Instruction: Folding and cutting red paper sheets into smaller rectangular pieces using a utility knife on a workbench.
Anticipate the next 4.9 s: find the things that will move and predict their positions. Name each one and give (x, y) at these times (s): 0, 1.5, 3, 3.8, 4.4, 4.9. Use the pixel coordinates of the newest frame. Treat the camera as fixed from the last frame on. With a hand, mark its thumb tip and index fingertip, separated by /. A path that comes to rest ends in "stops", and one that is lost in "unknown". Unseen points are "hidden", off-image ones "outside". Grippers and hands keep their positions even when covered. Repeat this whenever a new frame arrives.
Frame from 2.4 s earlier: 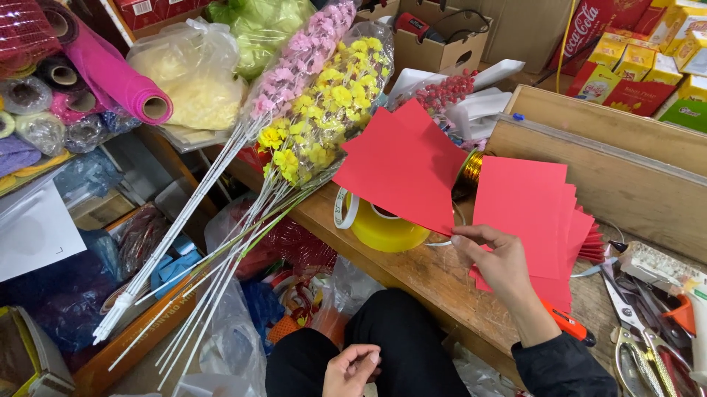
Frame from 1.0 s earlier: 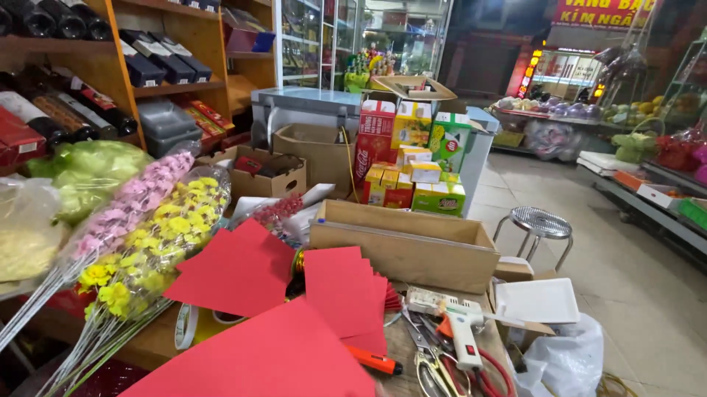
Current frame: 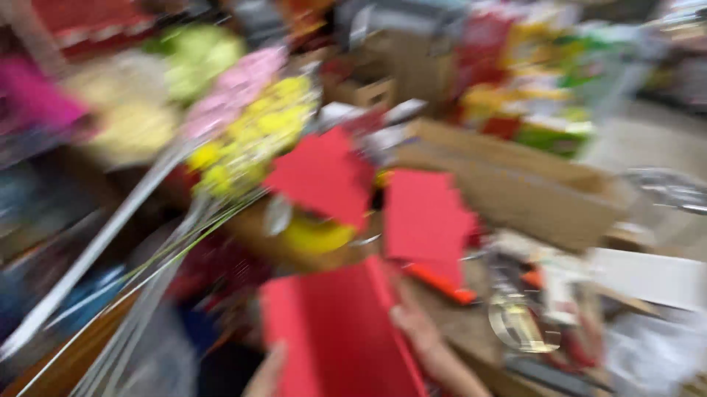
large red paper sheet: (337, 331) (333, 344) stops
left hand: (286, 343)/(324, 334) (289, 327)/(316, 298) (294, 328)/(329, 310) (295, 330)/(329, 313) (306, 331)/(330, 326) (302, 329)/(330, 325)
right hand: (394, 311)/(389, 278) (333, 325)/(348, 283) (336, 326)/(352, 284) stops

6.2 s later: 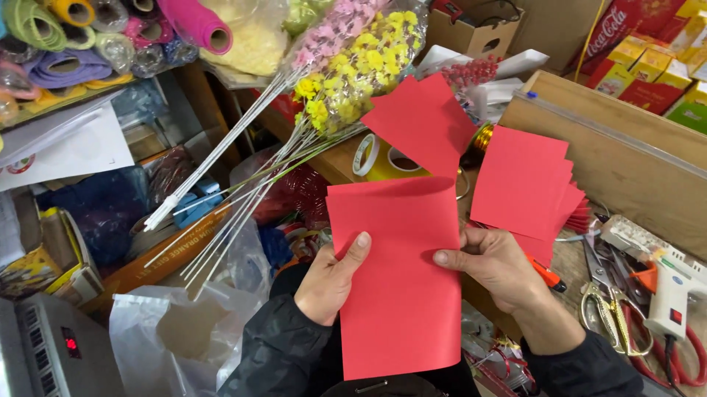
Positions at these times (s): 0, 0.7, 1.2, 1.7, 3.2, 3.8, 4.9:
large red paper sheet: (398, 276) (383, 264) (382, 261) (380, 254) (378, 239) (370, 228) (392, 252)
left hand: (371, 240)/(394, 238) (362, 230)/(377, 237) (366, 225)/(375, 239) (362, 218)/(367, 239) (346, 211)/(330, 245) (338, 203)/(315, 239) (356, 224)/(376, 228)
right hand: (424, 259)/(434, 258) (421, 253)/(433, 267) (427, 256)/(440, 272) (429, 263)/(443, 277) (426, 281)/(443, 297) (424, 286)/(439, 300) (440, 220)/(443, 237)

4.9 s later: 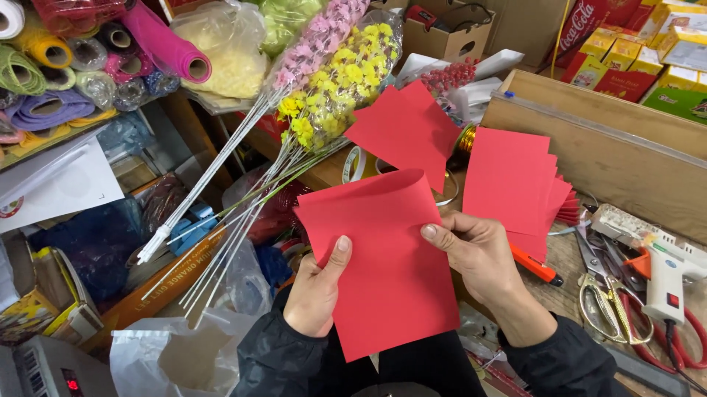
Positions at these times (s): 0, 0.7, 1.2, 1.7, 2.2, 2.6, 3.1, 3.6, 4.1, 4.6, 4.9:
large red paper sheet: (382, 265) (391, 274) (395, 279) (399, 283) (400, 290) (379, 276) (396, 288) (364, 271) (348, 272) (326, 264) (327, 263)
orange utility knife: (530, 264) (530, 264) (530, 264) (530, 264) (530, 264) (530, 264) (530, 264) (498, 242) (495, 263) (485, 361) (473, 361)
left hand: (344, 241)/(365, 242) (354, 254)/(375, 240) (361, 259)/(380, 248) (365, 265)/(384, 252) (365, 270)/(383, 252) (340, 257)/(360, 247) (373, 277)/(384, 260) (337, 270)/(342, 252) (323, 266)/(332, 257) (302, 263)/(298, 256) (305, 264)/(299, 256)
right hand: (427, 228)/(432, 244) (436, 222)/(434, 226) (448, 212)/(444, 214) (451, 205)/(451, 211) (454, 205)/(458, 213) (442, 268)/(423, 246) (430, 294)/(418, 284) (502, 243)/(517, 236) (499, 282)/(510, 270) (499, 370)/(482, 325) (486, 364)/(466, 327)

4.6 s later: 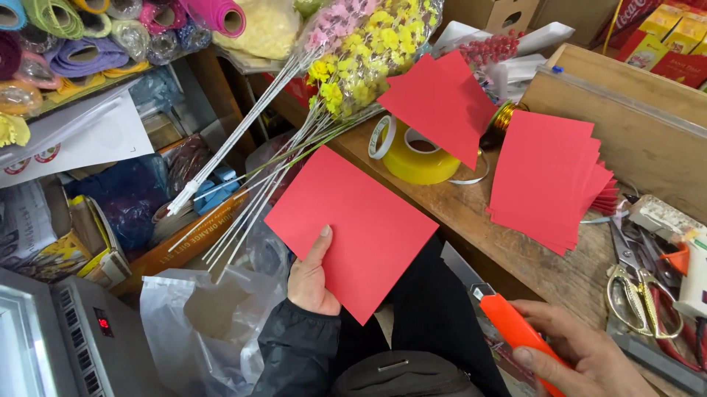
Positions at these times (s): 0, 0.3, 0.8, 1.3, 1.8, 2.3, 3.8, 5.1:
large red paper sheet: (350, 232) (352, 231) (353, 226) (358, 227) (359, 229) (357, 228) (372, 241) (375, 256)
orange utility knife: (519, 336) (509, 333) (518, 327) (511, 327) (520, 338) (526, 342) (530, 345) (519, 346)
left hand: (327, 228)/(323, 221) (330, 228)/(324, 221) (332, 231)/(324, 219) (337, 234)/(335, 224) (343, 236)/(336, 223) (342, 237)/(337, 224) (362, 283)/(357, 245) (365, 294)/(364, 259)
right hand: (519, 352)/(504, 307) (507, 344)/(488, 307) (515, 338)/(498, 295) (506, 339)/(484, 297) (515, 346)/(495, 307) (524, 354)/(500, 314) (531, 365)/(507, 323) (520, 365)/(499, 321)

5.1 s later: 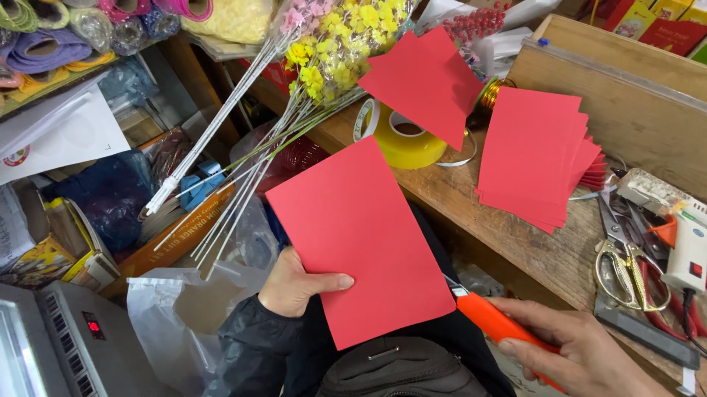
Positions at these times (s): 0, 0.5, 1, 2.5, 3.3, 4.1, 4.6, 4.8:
large red paper sheet: (360, 243) (359, 252) (368, 265) (369, 271) (376, 278) (378, 287) (384, 293) (384, 292)
orange utility knife: (503, 328) (507, 328) (504, 328) (491, 321) (486, 315) (497, 318) (491, 310) (495, 308)
left hand: (350, 282)/(349, 246) (348, 291)/(346, 252) (355, 301)/(357, 257) (348, 276)/(350, 259) (355, 280)/(357, 262) (354, 282)/(360, 264) (352, 269)/(368, 269) (350, 270)/(365, 273)
right hand: (508, 343)/(487, 301) (512, 344)/(493, 302) (507, 341)/(490, 302) (497, 333)/(477, 293) (490, 329)/(472, 288) (498, 327)/(482, 287) (493, 320)/(475, 280) (496, 317)/(482, 278)

